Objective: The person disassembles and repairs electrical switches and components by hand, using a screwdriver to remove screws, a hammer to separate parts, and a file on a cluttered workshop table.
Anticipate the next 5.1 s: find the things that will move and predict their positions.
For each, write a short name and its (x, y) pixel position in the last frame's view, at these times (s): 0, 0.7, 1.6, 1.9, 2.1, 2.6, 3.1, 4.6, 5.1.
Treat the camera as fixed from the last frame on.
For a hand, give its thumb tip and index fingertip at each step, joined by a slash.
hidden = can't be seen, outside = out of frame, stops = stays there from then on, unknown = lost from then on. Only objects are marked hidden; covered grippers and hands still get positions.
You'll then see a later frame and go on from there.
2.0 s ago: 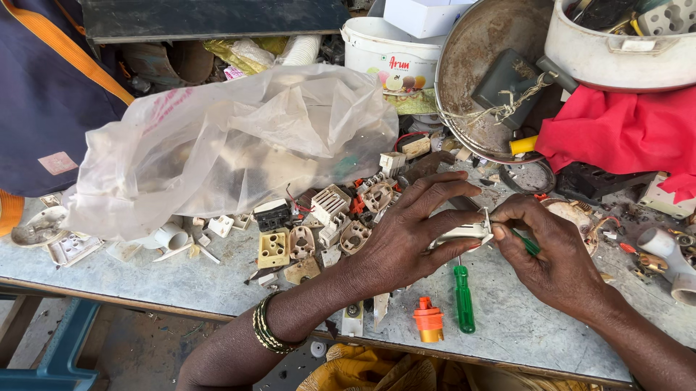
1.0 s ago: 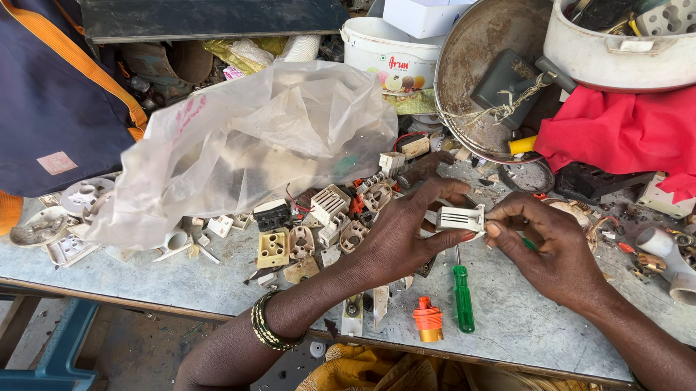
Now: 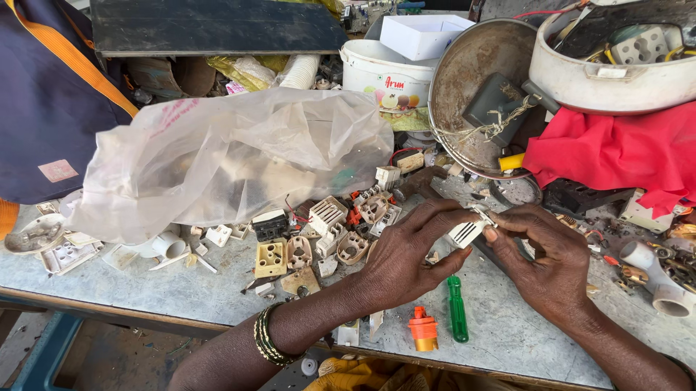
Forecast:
white slotted fan regulator switch: (468, 230) (464, 234) (457, 218) (420, 202) (418, 199) (397, 218) (399, 228) (401, 221) (411, 236)
green screwdriver with yellow collar: (517, 253) (517, 253) (517, 253) (517, 253) (500, 238) (487, 232) (484, 247) (488, 246) (504, 226)
left hand: (466, 257)/(474, 217) (461, 260)/(475, 218) (460, 242)/(456, 205) (412, 198)/(418, 183) (411, 179)/(423, 184) (404, 173)/(417, 201) (411, 179)/(430, 188) (395, 177)/(426, 187) (423, 209)/(445, 210)
right hand: (489, 234)/(492, 218) (487, 240)/(489, 224) (509, 225)/(495, 222) (515, 248)/(517, 251) (507, 256)/(518, 253) (497, 238)/(485, 223) (491, 255)/(479, 238) (502, 244)/(483, 234) (512, 236)/(492, 205)

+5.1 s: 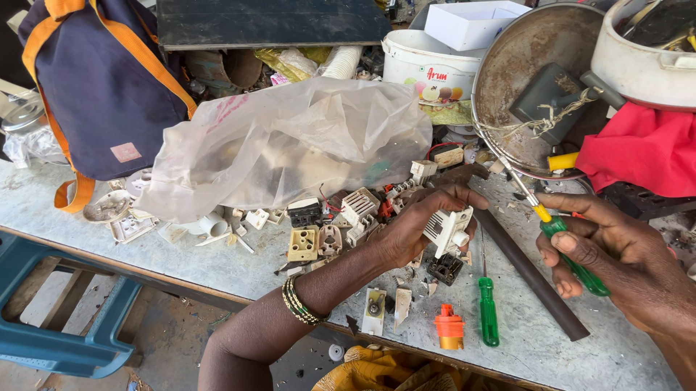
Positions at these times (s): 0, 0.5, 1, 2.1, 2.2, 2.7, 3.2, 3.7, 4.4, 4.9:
green screwdriver with yellow collar: (552, 226) (554, 266) (562, 260) (561, 256) (559, 261) (562, 259) (558, 251) (555, 243) (542, 255) (548, 250)
left hand: (464, 203)/(487, 206) (457, 213)/(482, 194) (459, 206)/(483, 205) (466, 205)/(483, 202) (470, 206)/(485, 201) (475, 218)/(486, 201) (467, 211)/(476, 197) (461, 202)/(472, 191) (455, 199)/(473, 182) (456, 188)/(470, 191)
right hand: (562, 238)/(541, 204) (565, 268)/(543, 249) (566, 270)/(551, 248) (559, 264)/(547, 247) (558, 254)/(548, 247) (557, 267)/(559, 271) (544, 267)/(541, 244) (541, 260)/(546, 245) (541, 274)/(542, 257) (534, 269)/(538, 259)

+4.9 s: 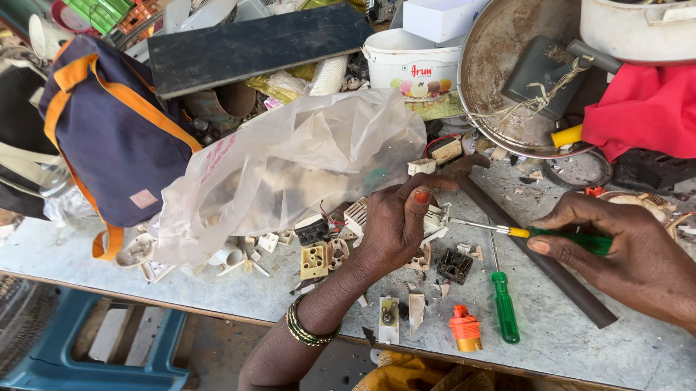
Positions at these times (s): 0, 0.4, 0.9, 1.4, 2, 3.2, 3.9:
green screwdriver with yellow collar: (536, 234) (526, 249) (526, 237) (528, 245) (538, 232) (526, 237) (521, 243)
left hand: (428, 188)/(449, 185) (427, 187)/(445, 190) (423, 185)/(443, 185) (424, 183)/(441, 182) (427, 184)/(444, 182) (430, 183)/(445, 183) (416, 174)/(441, 187)
right hand: (535, 252)/(539, 241) (511, 266)/(522, 263) (522, 253)/(518, 244) (507, 263)/(530, 262) (527, 245)/(522, 230) (518, 245)/(521, 254) (513, 246)/(516, 239)

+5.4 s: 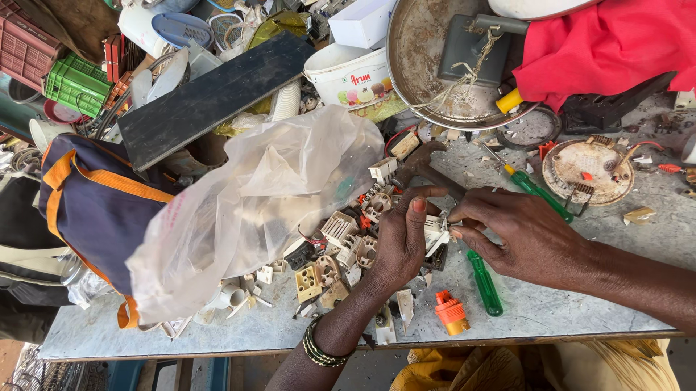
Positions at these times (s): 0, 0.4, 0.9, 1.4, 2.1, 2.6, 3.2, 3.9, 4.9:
left hand: (419, 196)/(440, 188) (425, 197)/(444, 190) (428, 199)/(445, 192) (427, 198)/(446, 187) (431, 201)/(448, 193) (430, 200)/(445, 193) (433, 200)/(448, 193) (435, 202)/(447, 192) (431, 194)/(442, 187)
right hand: (460, 241)/(457, 223) (463, 240)/(463, 225) (462, 242)/(461, 224) (462, 242)/(461, 225) (464, 245)/(461, 225) (462, 246)/(462, 230) (464, 243)/(466, 223) (466, 242)/(469, 225) (609, 159)/(603, 164)

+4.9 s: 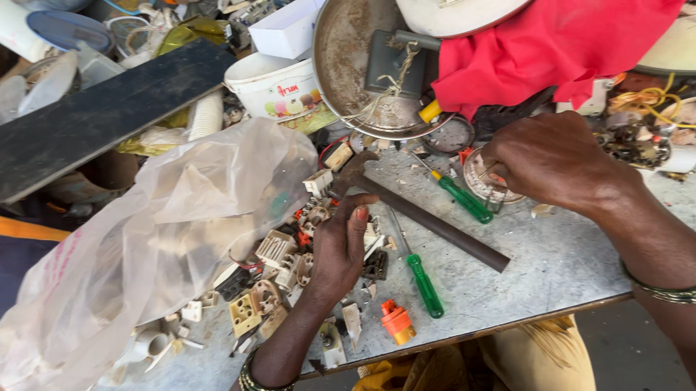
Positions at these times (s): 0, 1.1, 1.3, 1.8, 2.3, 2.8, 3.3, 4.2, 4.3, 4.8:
left hand: (362, 207)/(372, 198) (377, 208)/(375, 197) (369, 216)/(369, 202) (368, 222)/(356, 197) (403, 244)/(383, 189) (427, 220)/(395, 174) (377, 186)/(369, 152) (362, 203)/(350, 169) stops
right hand: (509, 168)/(505, 173) (640, 118)/(623, 111) (535, 147)/(514, 135) (422, 217)/(415, 205) (411, 249)/(388, 238) (408, 243)/(395, 233) (429, 197)/(412, 183) outside/(634, 68) outside/(633, 70) outside/(627, 87)

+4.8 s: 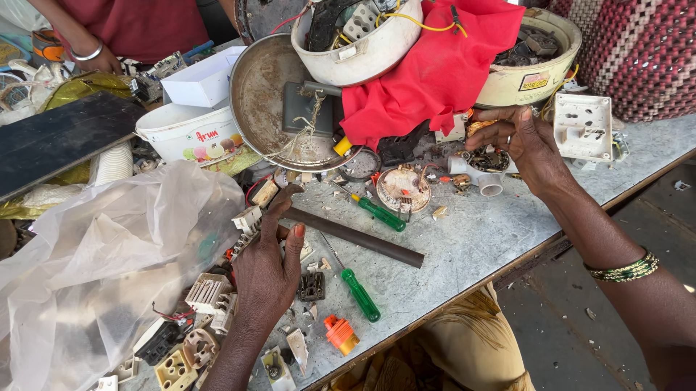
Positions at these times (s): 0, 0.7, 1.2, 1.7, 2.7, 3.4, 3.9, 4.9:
white slotted fan regulator switch: (306, 250) (289, 241) (276, 233) (296, 226) (283, 215) (278, 240) stops
orange bulb holder with brass end: (340, 335) (340, 335) (340, 335) (340, 335) (340, 335) (340, 335) (340, 335) (334, 299)
left hand: (299, 229)/(282, 199) (284, 215)/(290, 215) (264, 213)/(274, 203) (286, 209)/(294, 202) (307, 216)/(288, 203) (302, 353)/(293, 338) (230, 365)/(225, 353) (338, 321)/(319, 298)
right hand: (529, 109)/(479, 121) (374, 214)/(361, 206) (404, 265)/(397, 258) (420, 292)/(411, 280) (431, 298)/(422, 284) (441, 283)/(432, 269) (384, 237)/(375, 227) (349, 241)/(357, 228)

